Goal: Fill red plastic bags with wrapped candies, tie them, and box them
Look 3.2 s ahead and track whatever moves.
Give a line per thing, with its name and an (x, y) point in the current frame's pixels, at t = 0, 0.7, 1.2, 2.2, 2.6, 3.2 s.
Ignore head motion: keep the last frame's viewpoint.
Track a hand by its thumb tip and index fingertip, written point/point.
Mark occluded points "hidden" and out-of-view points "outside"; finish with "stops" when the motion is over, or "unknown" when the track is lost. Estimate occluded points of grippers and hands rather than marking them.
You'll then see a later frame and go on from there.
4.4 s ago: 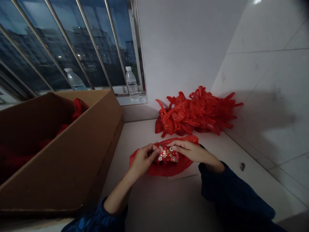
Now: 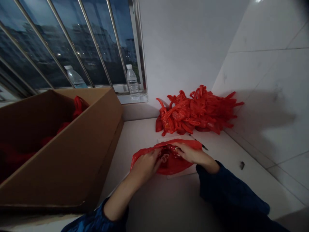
red and gold candy packet: (166, 157) (165, 151) (166, 148) hidden hidden hidden
left hand: (161, 159)/(164, 150) (163, 149)/(162, 145) (163, 153)/(159, 155) (169, 182)/(167, 188) (163, 164)/(165, 161) (160, 151)/(159, 155)
right hand: (174, 149)/(168, 146) (169, 153)/(167, 149) (171, 141)/(174, 146) (178, 153)/(175, 154) (172, 159)/(167, 151) (169, 155)/(168, 152)

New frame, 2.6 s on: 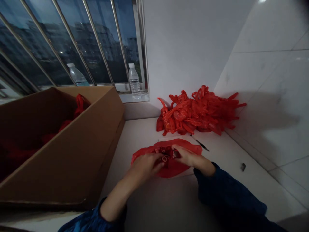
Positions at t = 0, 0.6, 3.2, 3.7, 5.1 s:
red plastic bag: (168, 161) (168, 161) (165, 158) (164, 167) (165, 162)
red and white heart candy packet: hidden hidden hidden (164, 147) (171, 159)
left hand: (164, 164)/(166, 161) (161, 151)/(160, 154) (152, 156)/(155, 145) (156, 149)/(152, 130) (137, 178)/(131, 178)

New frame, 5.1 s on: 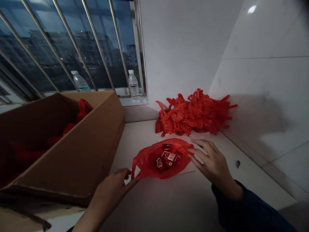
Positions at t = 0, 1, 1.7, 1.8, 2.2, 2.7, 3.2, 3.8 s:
red plastic bag: (163, 160) (166, 148) (159, 153) (157, 157) (163, 165) (160, 162) (159, 160) (158, 151)
left hand: (138, 176)/(132, 177) (128, 130)/(126, 133) (124, 123)/(125, 130) (132, 125)/(134, 130) (163, 142)/(160, 126) (156, 141)/(157, 132) (155, 138)/(159, 138) (141, 131)/(140, 128)
right hand: (192, 156)/(187, 151) (196, 138)/(199, 138) (188, 117)/(185, 123) (175, 123)/(172, 122) (156, 138)/(150, 136) (160, 139)/(154, 136) (163, 144)/(164, 144) (182, 155)/(182, 154)

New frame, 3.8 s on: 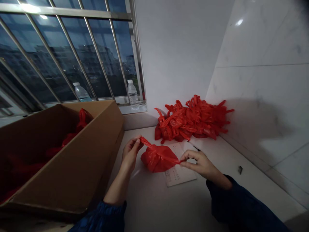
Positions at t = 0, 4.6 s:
right hand: (182, 162)/(182, 162) (177, 144)/(179, 145)

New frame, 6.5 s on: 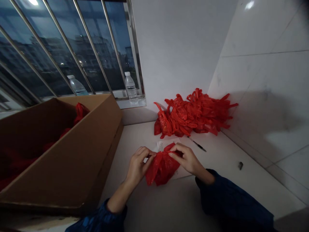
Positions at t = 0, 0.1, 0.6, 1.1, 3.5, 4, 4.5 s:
red plastic bag: (163, 167) (164, 163) (165, 163) (166, 168) (167, 157) stops
left hand: (153, 155)/(154, 157) (149, 152)/(149, 154) (153, 154)/(153, 155) (151, 152)/(152, 149) (143, 167)/(153, 154) (143, 166)/(153, 154) (134, 155)/(140, 146)

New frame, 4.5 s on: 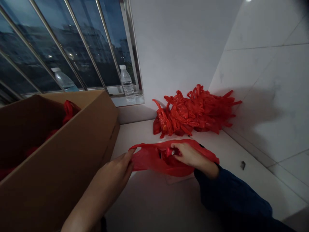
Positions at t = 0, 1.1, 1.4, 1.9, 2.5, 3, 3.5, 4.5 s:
red plastic bag: (170, 160) (175, 163) (175, 163) (175, 163) (178, 163) (179, 164) (174, 168) (174, 164)
white, black and red candy packet: hidden hidden hidden hidden hidden (179, 149) (167, 149) (172, 153)
left hand: (133, 161)/(139, 149) (155, 155)/(158, 161) (156, 158)/(160, 159) (156, 167)/(160, 162) (172, 176)/(175, 163) (168, 165)/(168, 144) (168, 160)/(165, 157) (154, 153)/(155, 147)
right hand: (175, 155)/(171, 152) (178, 140)/(169, 137) (175, 145)/(172, 140) (177, 151)/(172, 155) (174, 158)/(170, 153) (180, 153)/(176, 146) (173, 159)/(168, 140) (177, 151)/(177, 151)

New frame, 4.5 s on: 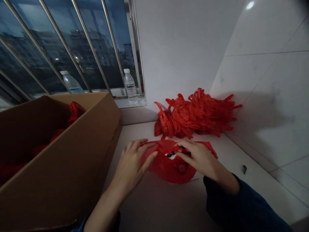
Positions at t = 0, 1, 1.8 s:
red plastic bag: (175, 165) (178, 166) (180, 172)
left hand: (155, 153)/(156, 147) (131, 143)/(127, 134) (178, 153)/(165, 127)
right hand: (178, 153)/(177, 152) (224, 145)/(225, 148) (178, 135)/(169, 132)

